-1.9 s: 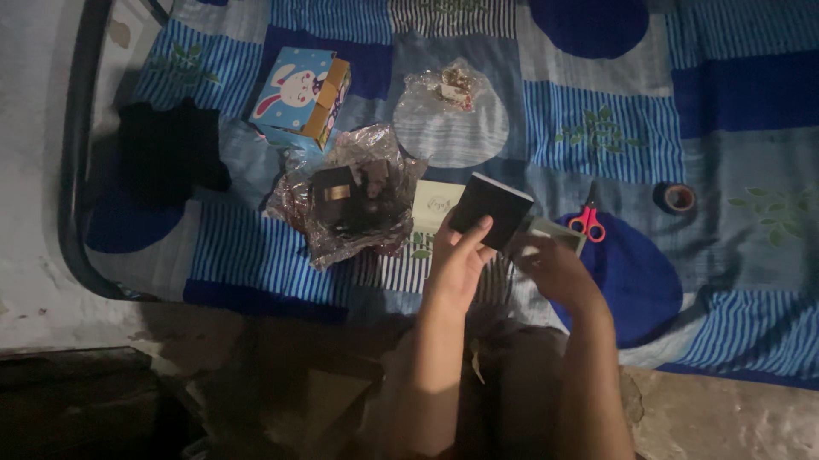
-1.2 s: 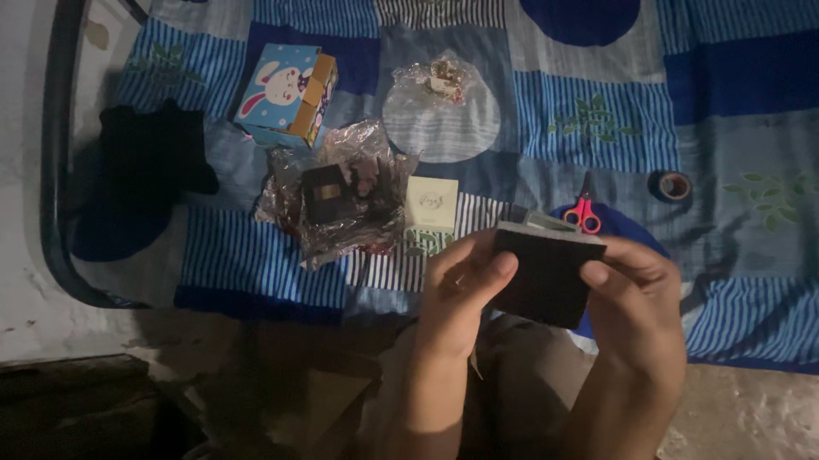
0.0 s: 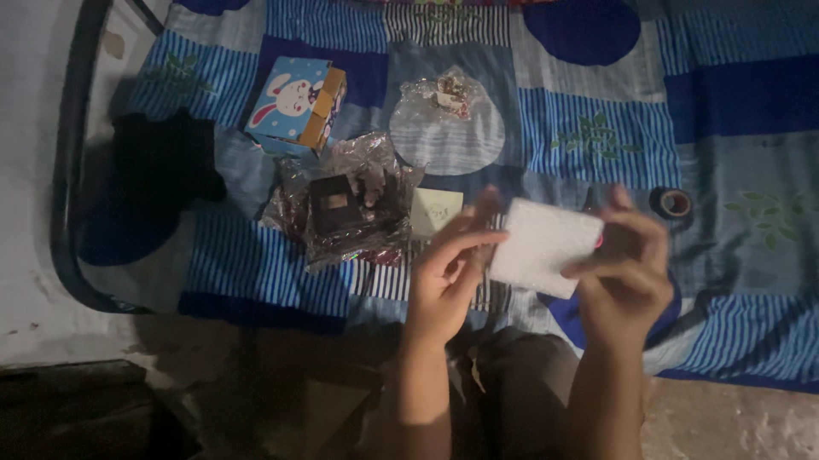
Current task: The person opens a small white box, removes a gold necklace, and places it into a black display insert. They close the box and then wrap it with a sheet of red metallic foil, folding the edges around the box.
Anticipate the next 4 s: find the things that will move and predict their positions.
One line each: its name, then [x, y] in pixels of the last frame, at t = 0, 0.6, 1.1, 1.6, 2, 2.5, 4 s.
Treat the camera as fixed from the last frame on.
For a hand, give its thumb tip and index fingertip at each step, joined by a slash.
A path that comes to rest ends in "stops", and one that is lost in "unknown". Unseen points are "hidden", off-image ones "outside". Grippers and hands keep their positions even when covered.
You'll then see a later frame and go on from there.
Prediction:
black foam display insert with white back: [545, 248] [551, 242] [504, 207] [504, 213] [483, 216] [467, 212] [506, 224]
left hand: [491, 257]/[499, 238] [509, 283]/[503, 223] [474, 202]/[489, 189] [503, 217]/[491, 196] [483, 210]/[473, 198] [462, 213]/[451, 197] [493, 243]/[490, 212]
right hand: [558, 266]/[568, 270] [561, 255]/[574, 260] [541, 224]/[535, 212] [530, 231]/[528, 223] [532, 239]/[532, 224] [543, 247]/[550, 252] [533, 230]/[538, 233]

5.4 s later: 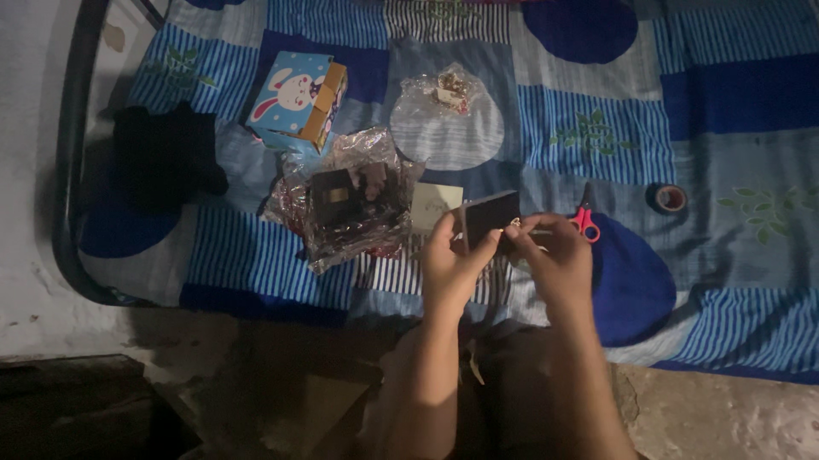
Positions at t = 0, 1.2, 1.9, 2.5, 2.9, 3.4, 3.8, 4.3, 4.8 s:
black foam display insert with white back: [491, 222] [486, 242] [494, 254] [504, 251] [507, 230] [512, 248] [508, 241] [489, 212] [481, 210]
gold necklace: [514, 225] [509, 252] [495, 248] [499, 243] [495, 228] [503, 240] [495, 236] [475, 212] [471, 211]
left hand: [497, 233]/[483, 212] [484, 222]/[472, 210] [496, 257]/[494, 225] [498, 256]/[490, 225] [502, 240]/[483, 212] [507, 255]/[493, 225] [498, 247]/[484, 221] [479, 222]/[459, 202] [477, 220]/[452, 196]
right hand: [513, 234]/[523, 225] [518, 261]/[514, 250] [516, 255]/[516, 236] [540, 233]/[537, 225] [538, 232]/[528, 220] [572, 172]/[568, 161] [541, 195]/[534, 184] [502, 252]/[498, 249] [536, 249]/[529, 247]

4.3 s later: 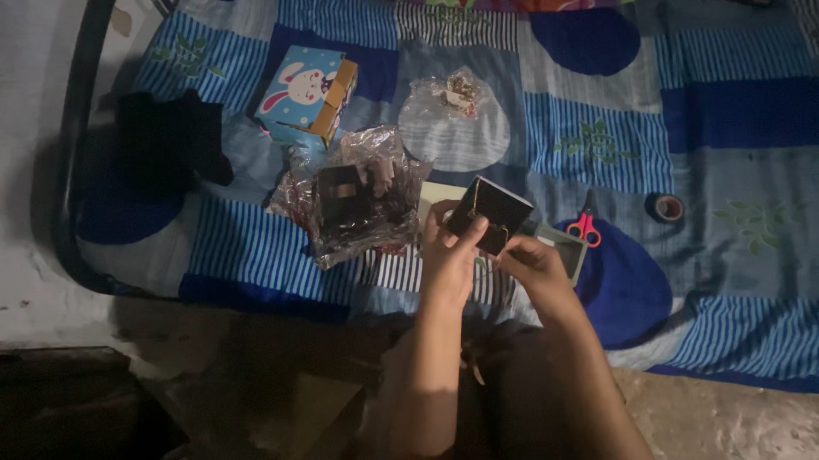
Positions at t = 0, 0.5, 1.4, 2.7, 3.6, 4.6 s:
black foam display insert with white back: [490, 215] [481, 213] [502, 214] [513, 222] stops
gold necklace: [475, 215] [472, 213] [492, 218] [503, 220] [509, 223] [511, 223]
left hand: [480, 224]/[461, 204] [478, 222]/[453, 198] [493, 223]/[471, 196] [509, 224]/[496, 197] stops
right hand: [499, 255]/[495, 252] [533, 254]/[527, 252] [535, 242]/[520, 224] [569, 212]/[565, 208] [560, 216]/[553, 203] [561, 230]/[546, 215]

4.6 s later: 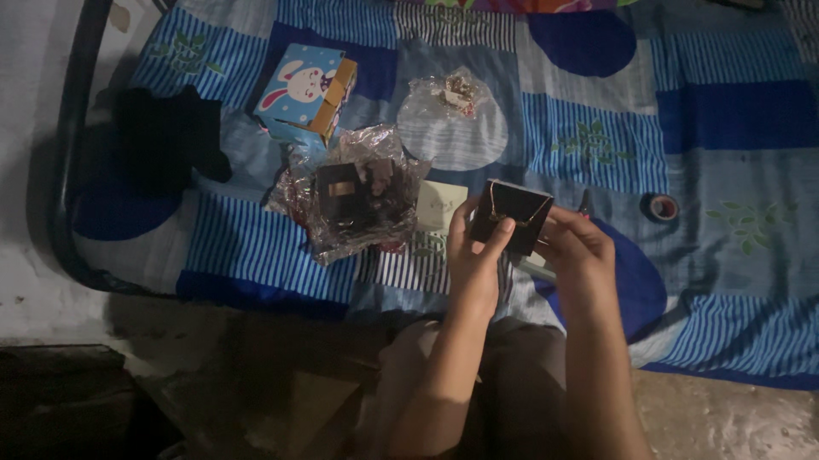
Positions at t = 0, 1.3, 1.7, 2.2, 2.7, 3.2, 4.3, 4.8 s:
black foam display insert with white back: [511, 217] [452, 205] [487, 214] [496, 220] [497, 233] [492, 249] [497, 261] [491, 261]
gold necklace: [507, 220] [446, 207] [482, 215] [491, 219] [493, 232] [487, 246] hidden [490, 259]
pale green inner box tray: [540, 259] [540, 259] [540, 259] [540, 259] hidden hidden [498, 273] [494, 270]
left hand: [508, 223]/[486, 196] [454, 214]/[425, 182] [487, 219]/[466, 193] [497, 224]/[477, 201] [496, 237]/[479, 218] [492, 250]/[481, 232] [488, 263]/[472, 241] [471, 256]/[461, 242]
right hand: [555, 226]/[541, 211] [520, 247]/[522, 235] [580, 251]/[581, 243] [542, 246]/[554, 209] [498, 268]/[525, 211] [488, 280]/[515, 235] [494, 286]/[500, 254] [520, 269]/[518, 267]

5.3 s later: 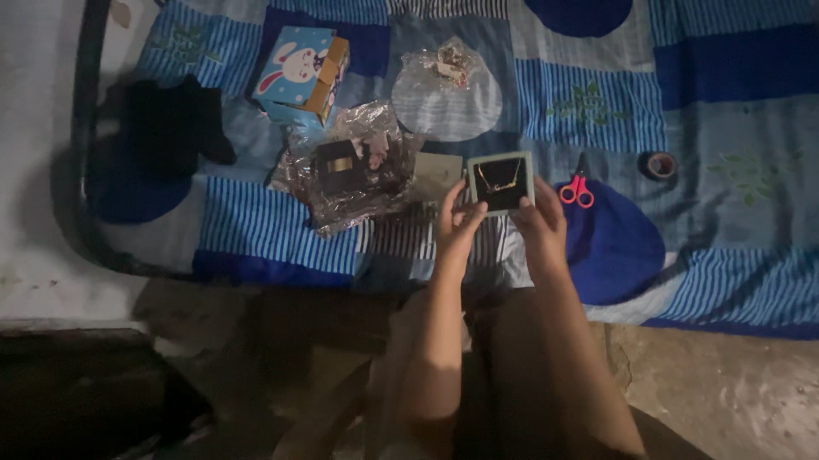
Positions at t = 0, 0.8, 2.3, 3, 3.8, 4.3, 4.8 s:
black foam display insert with white back: [500, 184] [509, 186] [508, 203] [506, 207] [503, 202] stops
gold necklace: [500, 187] [507, 191] [507, 207] [504, 209] [499, 207] [498, 210] [501, 203]
pale green inner box tray: [500, 184] [509, 183] [507, 201] [505, 204] [501, 199] stops
left hand: [484, 208]/[467, 182] [486, 190]/[471, 165] [490, 202]/[476, 172] [484, 208]/[476, 174] [480, 204]/[465, 174] stops
right hand: [523, 204]/[531, 181] [533, 188]/[549, 169] [533, 196]/[534, 172] [533, 198]/[524, 172] [524, 195]/[526, 151] [519, 198]/[530, 158] [519, 206]/[527, 168]

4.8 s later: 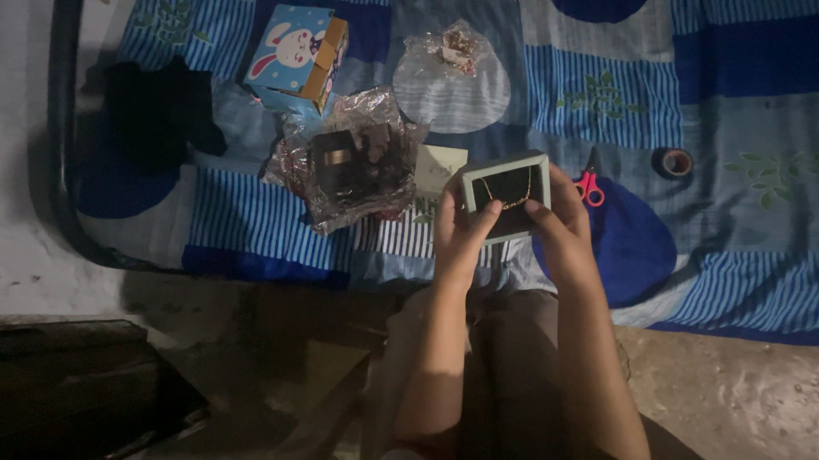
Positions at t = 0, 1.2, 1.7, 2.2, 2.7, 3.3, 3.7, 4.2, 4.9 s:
black foam display insert with white back: [508, 201] [509, 209] [507, 210] [451, 184] [394, 178] [449, 175] [456, 175] stops
gold necklace: [512, 203] [504, 216] [505, 215] [450, 187] [393, 184] [444, 178] [454, 179] [451, 180] [460, 179]
pale green inner box tray: [507, 198] [509, 208] [507, 208] [451, 184] [393, 179] [449, 175] stops
cream box sleeve with round logo: [440, 170] [440, 170] [440, 170] [440, 170] [423, 149] [532, 170] [542, 172] [500, 182] [500, 177]
left hand: [496, 204]/[472, 168] [479, 219]/[479, 168] [497, 217]/[478, 170] [407, 187]/[422, 172] [365, 187]/[363, 173] [412, 180]/[407, 166] [426, 180]/[404, 167] [424, 181]/[404, 174] [409, 188]/[410, 182]
right hand: [531, 206]/[541, 164] [534, 207]/[535, 170] [519, 209]/[530, 172] [514, 185]/[504, 165] [436, 204]/[446, 141] [514, 230]/[567, 168] [520, 245]/[558, 175] [497, 257]/[537, 179] [499, 243]/[550, 172]

